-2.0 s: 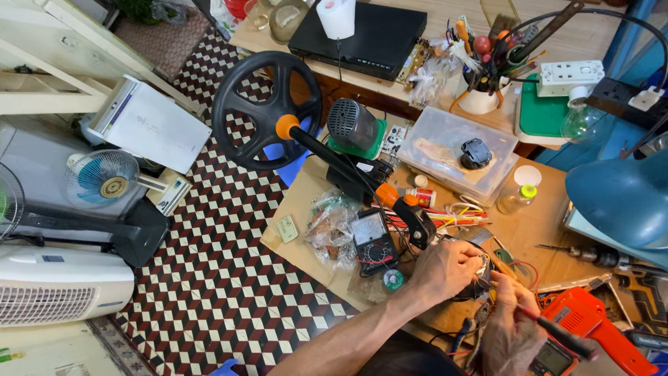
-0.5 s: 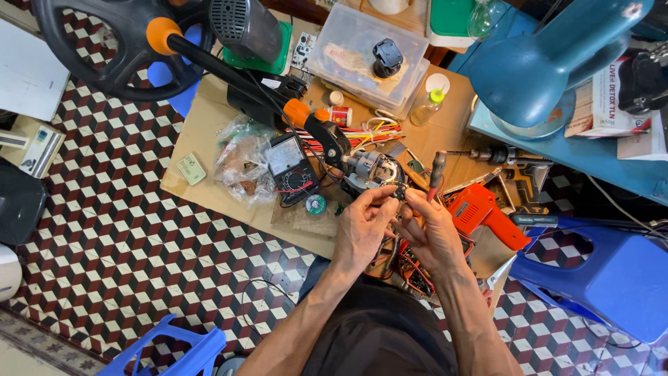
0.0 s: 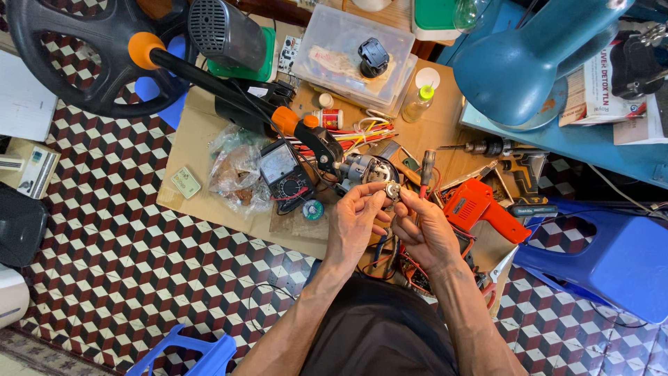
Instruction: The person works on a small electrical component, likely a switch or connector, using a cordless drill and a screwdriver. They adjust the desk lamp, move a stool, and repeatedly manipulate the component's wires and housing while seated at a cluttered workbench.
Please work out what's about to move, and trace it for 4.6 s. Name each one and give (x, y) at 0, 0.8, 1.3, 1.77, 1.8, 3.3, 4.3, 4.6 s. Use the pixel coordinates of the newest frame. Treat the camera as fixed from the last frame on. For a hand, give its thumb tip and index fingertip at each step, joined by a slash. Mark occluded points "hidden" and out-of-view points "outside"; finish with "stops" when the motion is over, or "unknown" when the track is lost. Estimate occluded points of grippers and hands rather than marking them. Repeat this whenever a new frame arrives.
black and red screwdriver: (426, 173) (426, 163) (368, 225) (304, 236) (306, 238) (425, 230) (438, 176) (442, 158)
small green switch component: hidden hidden (339, 239) (339, 239) (339, 239) (324, 218) (416, 156) (415, 156)
round black motor end piece with metal contacts: (392, 191) (385, 187) (350, 156) stops
left hand: (381, 194)/(384, 186) (372, 195)/(376, 185) (288, 244)/(314, 248) (265, 264)/(272, 262) (263, 263)/(269, 262) (328, 219)/(328, 218) (408, 151)/(414, 150) (406, 151)/(415, 149)
right hand: (409, 192)/(401, 198) (409, 183)/(400, 195) (357, 244)/(353, 244) (297, 261)/(300, 260) (300, 265)/(301, 263) (422, 245)/(417, 247) (429, 157)/(425, 157) (430, 155)/(425, 156)

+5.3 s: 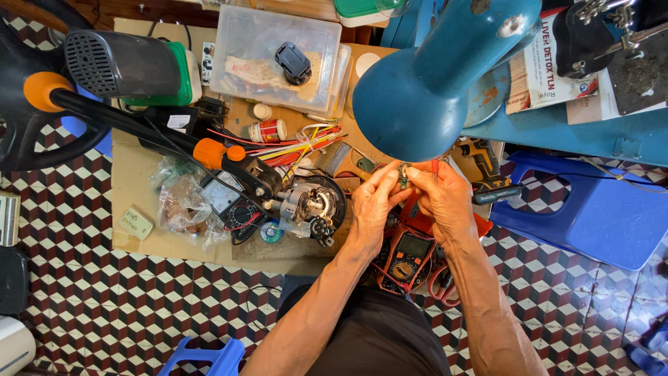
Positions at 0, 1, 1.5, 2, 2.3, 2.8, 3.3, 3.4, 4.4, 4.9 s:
black and red screwdriver: (434, 167) (433, 169) (431, 170) (428, 171) (428, 171) (431, 173) (389, 184) (371, 181) (346, 178) hidden
small green switch component: (404, 175) (402, 175) (402, 176) (400, 178) (401, 178) (402, 182) (310, 212) (288, 233) (288, 267) (332, 245)
blue-handled pliers: (377, 281) (377, 281) (377, 281) (377, 281) (377, 281) (377, 281) (377, 281) (377, 281) (343, 235) (456, 236)
left hand: (393, 172)/(402, 161) (390, 174)/(401, 163) (394, 175)/(400, 165) (394, 177)/(397, 168) (394, 176)/(399, 169) (388, 184)/(403, 173) (303, 220)/(310, 206) (282, 241)/(289, 228) (279, 273)/(290, 255) (317, 249)/(326, 240)
right hand: (415, 170)/(413, 169) (419, 170)/(413, 170) (417, 173)/(413, 171) (418, 174)/(411, 173) (422, 174)/(412, 172) (424, 174)/(416, 185) (386, 196)/(381, 190) (379, 196)/(377, 189) (345, 218)/(357, 212) (459, 219)/(457, 210)

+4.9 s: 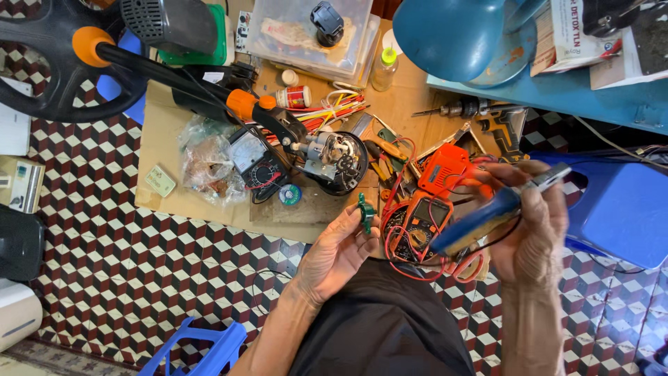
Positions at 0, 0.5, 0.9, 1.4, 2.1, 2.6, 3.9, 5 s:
small green switch component: (366, 213) (366, 203) (362, 185) (396, 140) (378, 95) (380, 88) (386, 84) (378, 86)
blue-handled pliers: (496, 211) (397, 181) (369, 155) stops
left hand: (351, 216)/(360, 209) (356, 205)/(364, 194) (348, 189)/(362, 182) (379, 147)/(381, 142) (373, 90)/(383, 89) (371, 85)/(383, 80) (378, 83)/(391, 72) (372, 81)/(383, 75)
right hand: (502, 194)/(499, 187) (408, 175)/(408, 173) (391, 178)/(385, 169) (399, 148)/(389, 143) (390, 90)/(386, 86) (390, 79)/(394, 72) (395, 86)/(406, 76) (389, 83)/(395, 82)

